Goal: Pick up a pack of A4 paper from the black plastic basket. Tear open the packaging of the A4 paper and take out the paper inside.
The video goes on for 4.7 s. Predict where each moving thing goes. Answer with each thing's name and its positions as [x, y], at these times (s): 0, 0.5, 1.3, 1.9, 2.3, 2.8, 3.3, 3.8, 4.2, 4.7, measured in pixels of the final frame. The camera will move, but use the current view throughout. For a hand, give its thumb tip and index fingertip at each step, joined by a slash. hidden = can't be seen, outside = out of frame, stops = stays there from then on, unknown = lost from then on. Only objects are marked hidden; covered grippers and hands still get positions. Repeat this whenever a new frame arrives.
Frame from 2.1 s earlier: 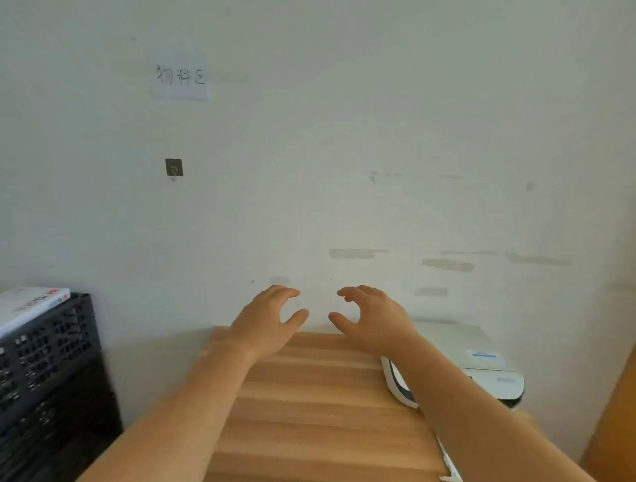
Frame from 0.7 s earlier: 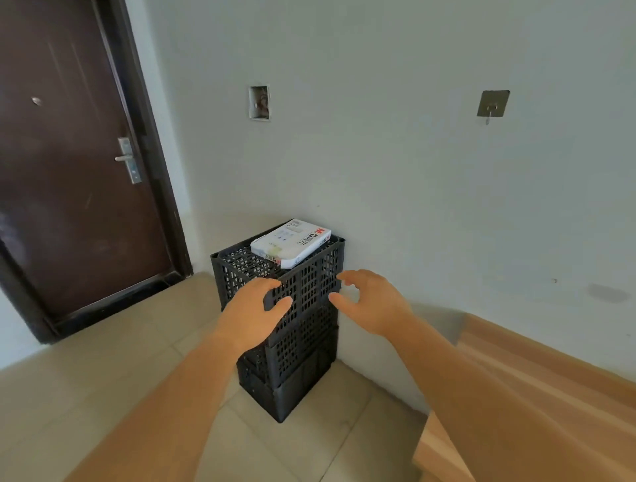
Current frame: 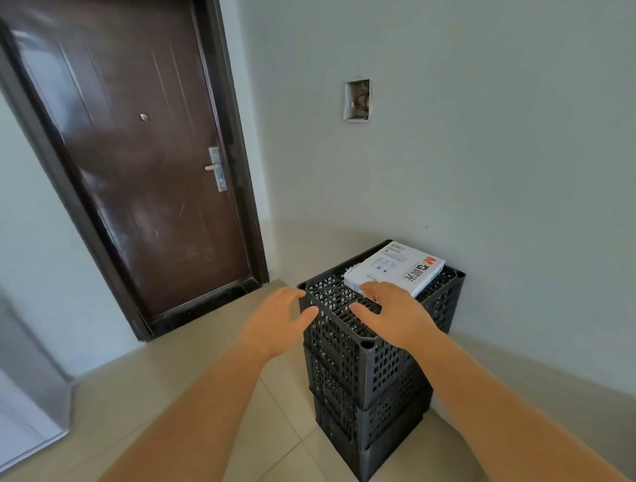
left hand: [315, 307]/[304, 291] [305, 260]/[306, 254] [364, 266]/[369, 260] [366, 269]/[372, 265] [362, 270]/[368, 266] [362, 273]/[369, 269] [366, 282]/[374, 272] [368, 297]/[375, 276] stops
right hand: [353, 302]/[361, 283] [328, 272]/[342, 264] [374, 274]/[387, 273] [384, 285]/[386, 288] [380, 282]/[380, 285] [360, 304]/[360, 305] [380, 294]/[386, 291] [384, 306]/[398, 292] [392, 319]/[408, 303] [385, 317]/[395, 295]

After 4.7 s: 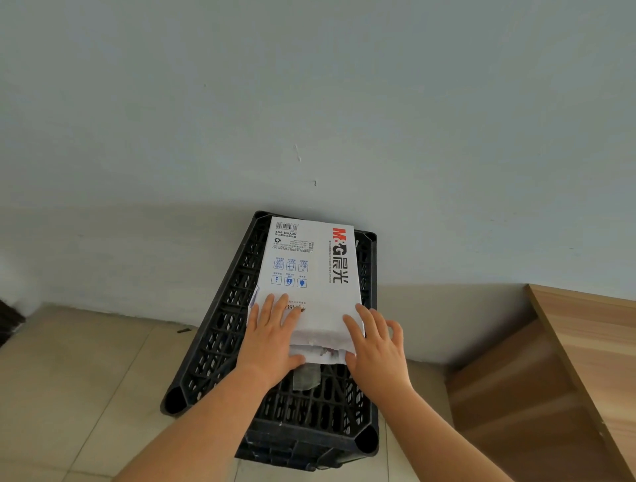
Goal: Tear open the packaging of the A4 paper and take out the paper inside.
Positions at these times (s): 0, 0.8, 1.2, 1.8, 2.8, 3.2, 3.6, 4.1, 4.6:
white A4 paper sheets: hidden hidden hidden [313, 338] [312, 342] [310, 347] [311, 353] [313, 354] [306, 373]
left hand: [305, 351]/[297, 302] [315, 331]/[312, 321] [309, 311]/[305, 291] [297, 331]/[297, 311] [276, 323]/[292, 315] [275, 335]/[293, 321] [269, 350]/[286, 338] [280, 353]/[283, 349] [261, 359]/[256, 346]
right hand: [349, 362]/[349, 324] [329, 342]/[333, 314] [317, 304]/[326, 278] [322, 297]/[334, 279] [320, 304]/[333, 284] [316, 319]/[327, 292] [351, 324]/[359, 332] [353, 360]/[358, 355] [359, 391]/[362, 384]

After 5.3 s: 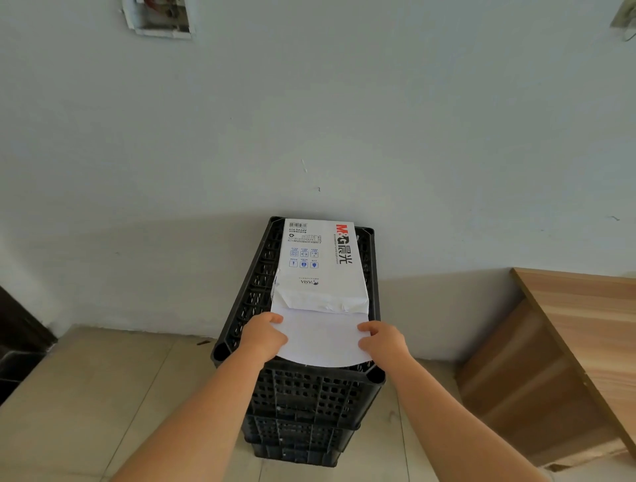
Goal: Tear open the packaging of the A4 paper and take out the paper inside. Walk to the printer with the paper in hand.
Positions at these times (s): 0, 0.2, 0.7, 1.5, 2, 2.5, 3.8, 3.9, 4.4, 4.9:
white A4 paper sheets: [321, 337] [320, 343] [319, 353] [477, 354] outside hidden hidden hidden hidden outside
left hand: [283, 336]/[280, 315] [282, 349]/[281, 324] [268, 370]/[269, 342] [385, 421]/[391, 351] outside outside unknown
right hand: [366, 341]/[360, 324] [367, 353]/[358, 337] [370, 377]/[368, 355] [541, 405]/[552, 364] outside unknown

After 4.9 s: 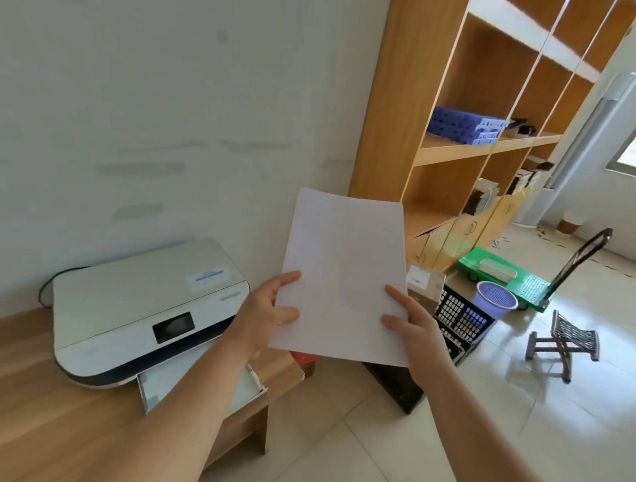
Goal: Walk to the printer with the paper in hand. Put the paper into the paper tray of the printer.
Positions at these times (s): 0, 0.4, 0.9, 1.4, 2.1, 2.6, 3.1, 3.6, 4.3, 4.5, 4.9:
white A4 paper sheets: [344, 276] [279, 263] [223, 306] [200, 351] [207, 387] [212, 408] [214, 409] [207, 395] [201, 384] stops
left hand: [297, 312]/[301, 275] [245, 304]/[240, 268] [198, 346]/[181, 318] [168, 388]/[155, 366] [180, 430]/[168, 408] [188, 457]/[174, 435] [190, 457]/[176, 439] [177, 440]/[170, 422] [155, 421]/[158, 397] [152, 419]/[156, 395] [157, 405]/[152, 393]
right hand: [381, 319]/[384, 288] [316, 272]/[314, 258] [262, 295]/[256, 286] [238, 329]/[231, 327] [246, 375]/[241, 371] [253, 400]/[248, 396] [256, 401]/[250, 397] [248, 386]/[242, 381] [239, 368]/[232, 360] [240, 365]/[233, 359] [237, 359]/[230, 355]

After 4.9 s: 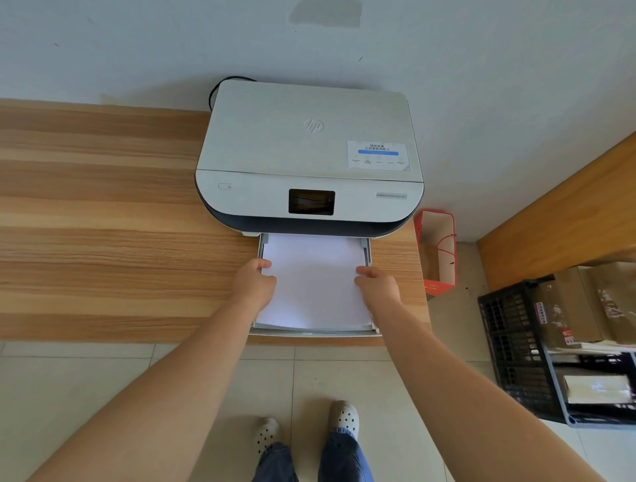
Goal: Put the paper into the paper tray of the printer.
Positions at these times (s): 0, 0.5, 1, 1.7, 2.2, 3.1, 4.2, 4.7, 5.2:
printer paper tray: [314, 288] [314, 288] [314, 288] [314, 288] [314, 288] [314, 288] [311, 275] [312, 280] [312, 284]
left hand: [267, 279]/[268, 261] [281, 285]/[276, 261] [282, 325]/[302, 279] [286, 328]/[307, 282] [285, 328]/[306, 283] [284, 324]/[302, 274] [260, 263]/[258, 273] stops
right hand: [363, 280]/[357, 268] [362, 280]/[361, 264] [331, 329]/[321, 281] [331, 330]/[320, 279] [331, 331]/[321, 280] [337, 306]/[334, 268] [371, 270]/[370, 275] stops

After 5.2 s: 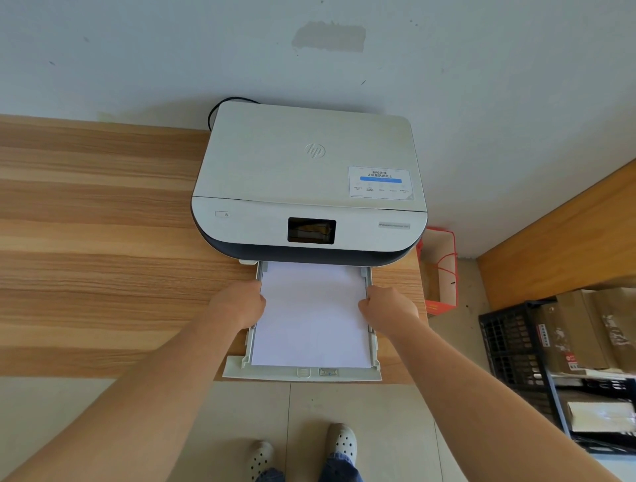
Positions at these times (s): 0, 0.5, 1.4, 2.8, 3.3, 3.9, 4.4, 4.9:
white A4 paper sheets: [312, 314] [312, 314] [312, 314] [308, 292] [314, 280] [314, 273] [315, 271] [317, 267]
printer paper tray: [311, 322] [311, 322] [311, 325] [308, 298] [314, 284] [314, 276] [315, 273] [316, 269]
left hand: [258, 291]/[257, 298] [261, 291]/[258, 295] [288, 393]/[284, 335] [289, 324]/[281, 271] [287, 300]/[283, 245] [287, 285]/[283, 231] [276, 282]/[283, 232] [278, 274]/[283, 232]
right hand: [373, 303]/[369, 306] [379, 309]/[372, 309] [330, 391]/[333, 333] [336, 328]/[336, 272] [342, 301]/[345, 243] [343, 287]/[347, 229] [346, 283]/[348, 229] [345, 276]/[347, 228]

